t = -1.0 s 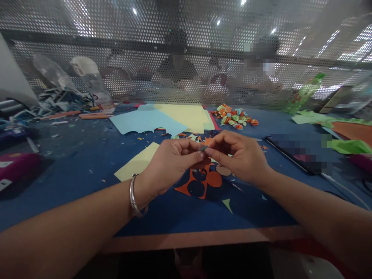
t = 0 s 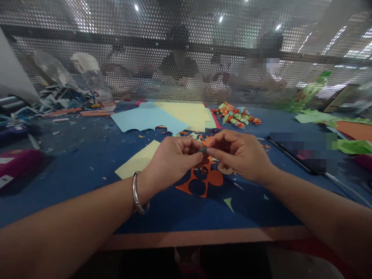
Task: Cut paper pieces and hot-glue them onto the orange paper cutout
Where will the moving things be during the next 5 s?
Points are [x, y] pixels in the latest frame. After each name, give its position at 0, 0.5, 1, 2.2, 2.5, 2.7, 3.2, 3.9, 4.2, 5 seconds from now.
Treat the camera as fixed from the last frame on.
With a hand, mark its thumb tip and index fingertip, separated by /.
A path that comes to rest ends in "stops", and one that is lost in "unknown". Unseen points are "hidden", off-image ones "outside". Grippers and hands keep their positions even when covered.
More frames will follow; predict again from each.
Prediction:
small light blue paper circle: [203, 150] [205, 148] [207, 148] [195, 156] [193, 158] [191, 160] [186, 165] stops
small orange paper circle: [216, 177] [216, 177] [216, 177] [216, 177] [216, 179] [211, 168] [205, 150] [203, 147] [202, 147] [207, 147]
left hand: [210, 157]/[208, 155] [212, 151]/[208, 150] [215, 154]/[210, 146] [194, 159]/[189, 165] [195, 157]/[196, 156] [205, 163]/[203, 165] [205, 150]/[199, 146] [204, 150]/[196, 150] [208, 148]/[206, 150] [213, 149]/[209, 146]
right hand: [205, 152]/[210, 150] [207, 149]/[213, 148] [210, 147]/[215, 149] [216, 177]/[219, 175] [218, 177]/[220, 179] [214, 170]/[216, 171] [211, 158]/[209, 150] [212, 159]/[206, 159] [211, 157]/[209, 159] [210, 147]/[216, 150]

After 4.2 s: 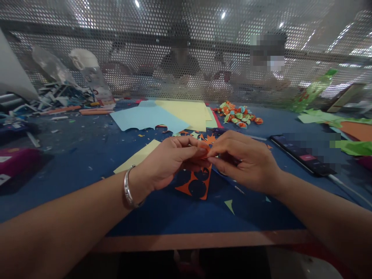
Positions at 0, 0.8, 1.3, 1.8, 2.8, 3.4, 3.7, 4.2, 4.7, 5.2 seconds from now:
small orange paper circle: [203, 148] [208, 148] [205, 143] [207, 149] [205, 151] [205, 154] [206, 155] [201, 144] [204, 147] [206, 148]
left hand: [209, 149]/[206, 150] [214, 150]/[210, 147] [211, 147]/[209, 145] [208, 154]/[207, 156] [192, 163]/[189, 164] [201, 156]/[206, 150] [205, 156]/[208, 151] [204, 145]/[196, 147] [209, 149]/[209, 153] [214, 156]/[213, 155]
right hand: [212, 158]/[209, 160] [211, 148]/[217, 151] [211, 147]/[215, 148] [210, 151]/[213, 154] [211, 153]/[215, 156] [212, 158]/[212, 161] [216, 156]/[217, 160] [211, 157]/[205, 154] [212, 152]/[212, 154] [211, 153]/[214, 154]

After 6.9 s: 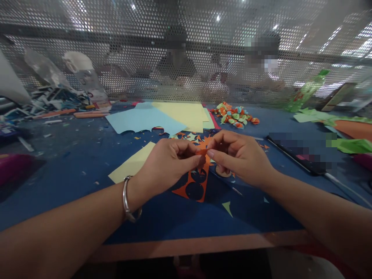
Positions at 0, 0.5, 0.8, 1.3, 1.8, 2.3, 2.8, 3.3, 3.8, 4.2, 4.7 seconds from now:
small light blue paper circle: [182, 170] [182, 170] [182, 170] [182, 170] [182, 170] [182, 170] [185, 162] [203, 151] stops
left hand: [205, 159]/[204, 160] [201, 160]/[201, 164] [206, 157]/[203, 161] [207, 157]/[204, 163] [205, 158]/[203, 165] [197, 156]/[193, 162] [176, 162]/[183, 164] [198, 157]/[199, 154] [205, 154]/[197, 146] [202, 149]/[193, 141] [203, 149]/[197, 137]

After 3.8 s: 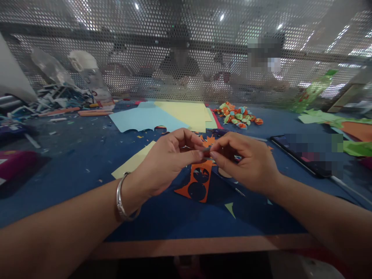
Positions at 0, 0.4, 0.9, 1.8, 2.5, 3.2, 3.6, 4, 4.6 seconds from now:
left hand: [208, 154]/[201, 146] [205, 149]/[196, 141] [207, 149]/[201, 136] [209, 152]/[200, 136] [200, 153]/[192, 136] [213, 151]/[200, 153] [207, 149]/[197, 155] [200, 152]/[199, 155] [204, 152]/[203, 155]

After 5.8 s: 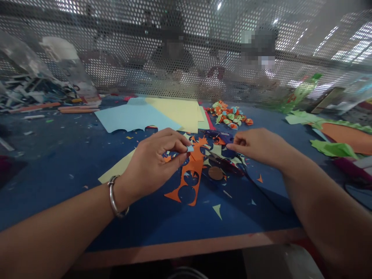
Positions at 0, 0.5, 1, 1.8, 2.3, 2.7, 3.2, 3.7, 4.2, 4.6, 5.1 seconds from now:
small light blue paper circle: [190, 149] [187, 141] [185, 138] [184, 135] [185, 132] [186, 132] [179, 132] [177, 130] [173, 128] [179, 132] [182, 131]
small orange paper circle: [188, 154] hidden hidden hidden hidden hidden hidden hidden hidden [179, 137] [179, 138]
dark blue hot glue gun: [224, 137] [226, 136] [242, 105] [253, 90] [245, 105] [241, 110] [236, 114] [225, 123] [227, 122] [223, 129] [226, 124]
left hand: [183, 153]/[185, 158] [181, 148]/[183, 153] [179, 142]/[179, 147] [179, 141]/[180, 146] [182, 138]/[183, 143] [182, 138]/[183, 143] [175, 138]/[176, 142] [177, 137]/[176, 139] [177, 134]/[171, 136] [179, 138]/[177, 140] [180, 139]/[176, 141]
right hand: [228, 146]/[240, 150] [226, 142]/[235, 144] [241, 113]/[244, 116] [255, 104]/[254, 108] [247, 110]/[244, 118] [241, 115]/[237, 120] [232, 120]/[233, 128] [224, 130]/[231, 137] [219, 132]/[227, 130] [216, 140]/[227, 139] [218, 136]/[228, 146]

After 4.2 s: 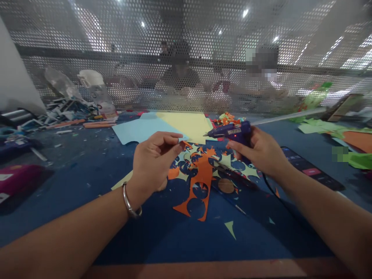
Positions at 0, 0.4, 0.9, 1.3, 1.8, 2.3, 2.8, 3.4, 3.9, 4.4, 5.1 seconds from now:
small light blue paper circle: [182, 139] [187, 143] [190, 142] [188, 144] [191, 143] [191, 143] [191, 142] [191, 142] [190, 140] [190, 141] [201, 154]
small orange paper circle: hidden [187, 147] [187, 149] [189, 149] [190, 149] [191, 150] [191, 150] [191, 150] [190, 148] [190, 148] [200, 161]
dark blue hot glue gun: [234, 133] [230, 140] [233, 134] [237, 141] [236, 145] [236, 146] [236, 145] [235, 144] [235, 144] [230, 142] [216, 146]
left hand: [185, 145]/[180, 147] [187, 149]/[186, 151] [188, 150]/[184, 151] [190, 151]/[183, 150] [193, 151]/[185, 151] [195, 153]/[186, 152] [194, 152]/[185, 151] [193, 151]/[184, 150] [191, 147]/[182, 149] [192, 149]/[182, 150] [202, 161]/[191, 163]
right hand: [226, 143]/[235, 140] [224, 151]/[235, 149] [225, 147]/[237, 156] [226, 155]/[230, 161] [225, 158]/[225, 162] [226, 158]/[232, 167] [228, 156]/[232, 164] [228, 156]/[229, 162] [228, 155]/[230, 161] [227, 148]/[240, 160] [212, 162]/[210, 159]

